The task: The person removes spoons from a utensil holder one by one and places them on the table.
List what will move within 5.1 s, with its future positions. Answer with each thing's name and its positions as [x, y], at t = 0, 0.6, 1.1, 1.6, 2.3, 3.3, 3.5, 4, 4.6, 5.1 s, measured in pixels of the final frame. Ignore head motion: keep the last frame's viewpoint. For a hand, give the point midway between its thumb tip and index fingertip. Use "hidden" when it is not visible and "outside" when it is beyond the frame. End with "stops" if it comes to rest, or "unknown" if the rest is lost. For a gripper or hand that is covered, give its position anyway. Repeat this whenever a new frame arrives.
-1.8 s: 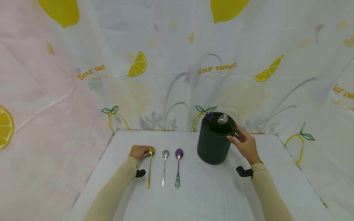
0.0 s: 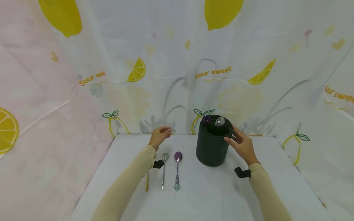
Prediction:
silver spoon with black handle: [220, 122] [220, 122] [220, 122] [221, 123] [223, 129] [219, 120] [217, 118] [211, 117] [190, 123] [171, 130]
left hand: [168, 129] [199, 122] [213, 122] [217, 126] [218, 131] [215, 119] [213, 115] [206, 108] [184, 107] [163, 112]

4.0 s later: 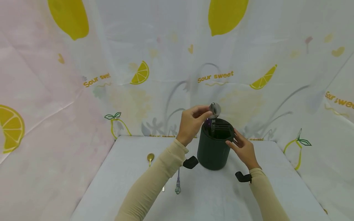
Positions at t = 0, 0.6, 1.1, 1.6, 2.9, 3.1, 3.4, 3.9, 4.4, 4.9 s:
silver spoon with black handle: [213, 120] [193, 126] [174, 133] [156, 148] [136, 164] stops
left hand: [210, 110] [188, 109] [166, 114] [148, 125] [126, 145] [126, 147] [127, 148] [130, 152] [131, 153] [130, 155]

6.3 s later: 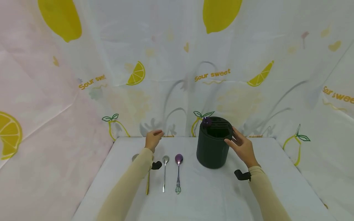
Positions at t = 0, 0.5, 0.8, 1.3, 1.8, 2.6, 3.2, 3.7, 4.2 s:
dark purple round spoon: [207, 122] [207, 122] [207, 122] [208, 122] [210, 123] [202, 115] [192, 113] [172, 116] [149, 130]
left hand: [160, 132] [187, 125] [197, 124] [204, 122] [206, 123] [195, 112] [180, 105] [158, 105] [138, 112]

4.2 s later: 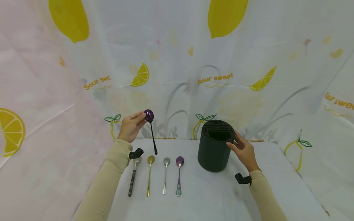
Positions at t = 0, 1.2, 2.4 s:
dark purple round spoon: [152, 131] [121, 162] [116, 174]
left hand: [141, 113] [117, 143] [116, 156]

